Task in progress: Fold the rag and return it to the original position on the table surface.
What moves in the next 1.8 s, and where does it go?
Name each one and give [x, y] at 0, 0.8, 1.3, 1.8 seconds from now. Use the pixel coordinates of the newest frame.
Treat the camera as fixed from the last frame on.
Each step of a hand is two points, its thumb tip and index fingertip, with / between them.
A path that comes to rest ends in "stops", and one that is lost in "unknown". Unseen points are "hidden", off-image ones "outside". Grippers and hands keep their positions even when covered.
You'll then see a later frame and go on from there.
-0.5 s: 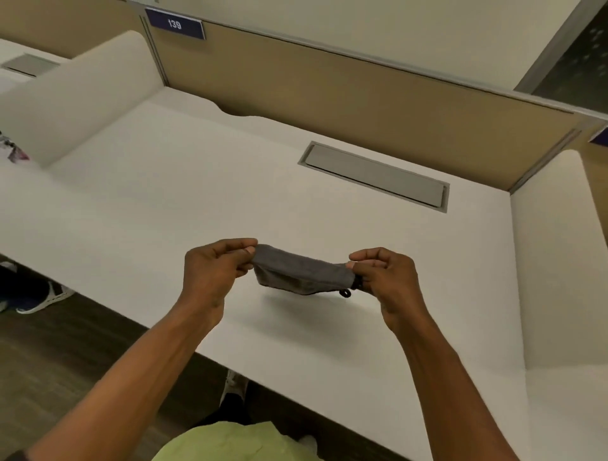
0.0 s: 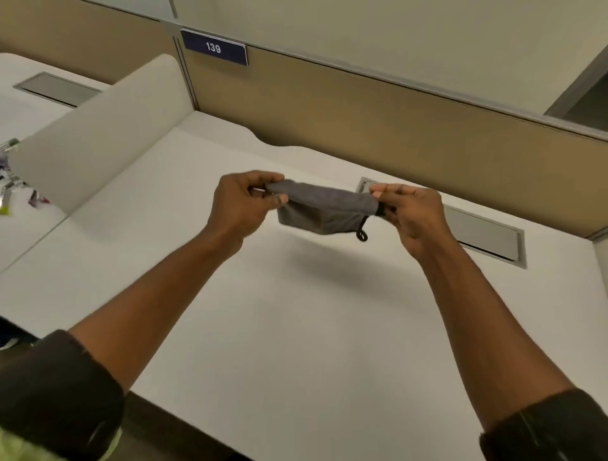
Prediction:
gray folded rag: [323, 207] [290, 219] [297, 212] [299, 210]
left hand: [283, 199]/[281, 179] [265, 232]/[259, 216] [287, 224]/[281, 195] [290, 225]/[284, 192]
right hand: [373, 199]/[371, 194] [307, 238]/[311, 227] [291, 234]/[312, 214] [300, 225]/[319, 215]

